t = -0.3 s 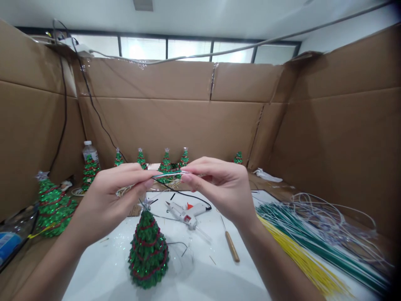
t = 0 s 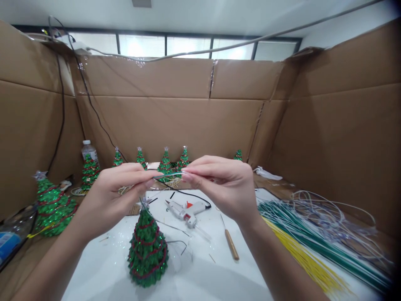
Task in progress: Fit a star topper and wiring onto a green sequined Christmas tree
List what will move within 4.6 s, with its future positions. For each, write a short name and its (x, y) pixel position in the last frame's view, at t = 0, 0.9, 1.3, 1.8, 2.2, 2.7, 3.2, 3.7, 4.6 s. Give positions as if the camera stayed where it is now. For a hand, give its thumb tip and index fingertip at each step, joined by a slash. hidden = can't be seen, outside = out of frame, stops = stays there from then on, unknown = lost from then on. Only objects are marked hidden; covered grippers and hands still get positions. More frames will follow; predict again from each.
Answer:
green and white wire: (175, 174) (211, 162) (227, 174) (216, 162) (229, 175) (215, 204) (200, 225) (208, 219) (190, 262)
left hand: (151, 181)/(166, 177) (167, 190)/(169, 203) (173, 196)/(168, 212) (173, 197)/(168, 209) (170, 200)/(169, 203) (164, 197)/(162, 203) (151, 208)/(150, 209) (149, 211)/(151, 217) (147, 209)/(148, 215)
right hand: (182, 175)/(181, 175) (245, 128)/(221, 125) (169, 189)/(180, 192) (176, 175)/(188, 180) (171, 180)/(182, 187) (168, 189)/(173, 197) (167, 209)/(168, 217) (173, 204)/(176, 212) (196, 198)/(189, 196)

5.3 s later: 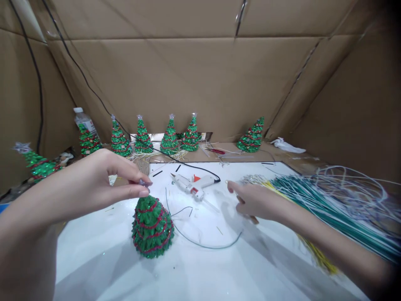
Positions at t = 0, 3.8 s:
wooden-handled awl: (253, 219) (198, 180)
right hand: (246, 206)/(231, 194) (183, 179)/(182, 186)

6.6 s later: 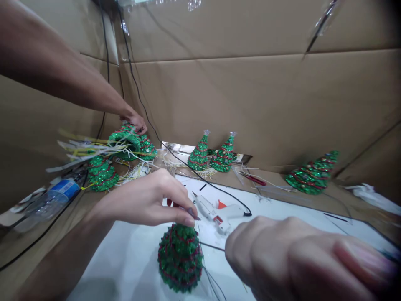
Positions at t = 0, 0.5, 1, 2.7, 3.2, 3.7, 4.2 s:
green and white wire: (214, 283) (214, 283) (214, 283) (214, 283) (219, 300) (259, 292) hidden

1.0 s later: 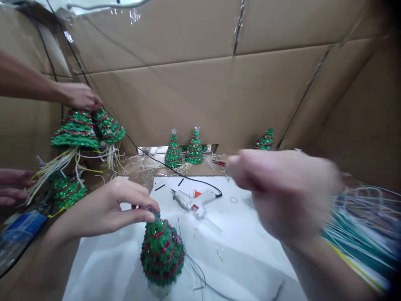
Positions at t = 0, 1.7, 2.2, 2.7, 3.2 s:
green and white wire: (216, 291) (216, 291) (189, 265) (204, 238) (223, 233)

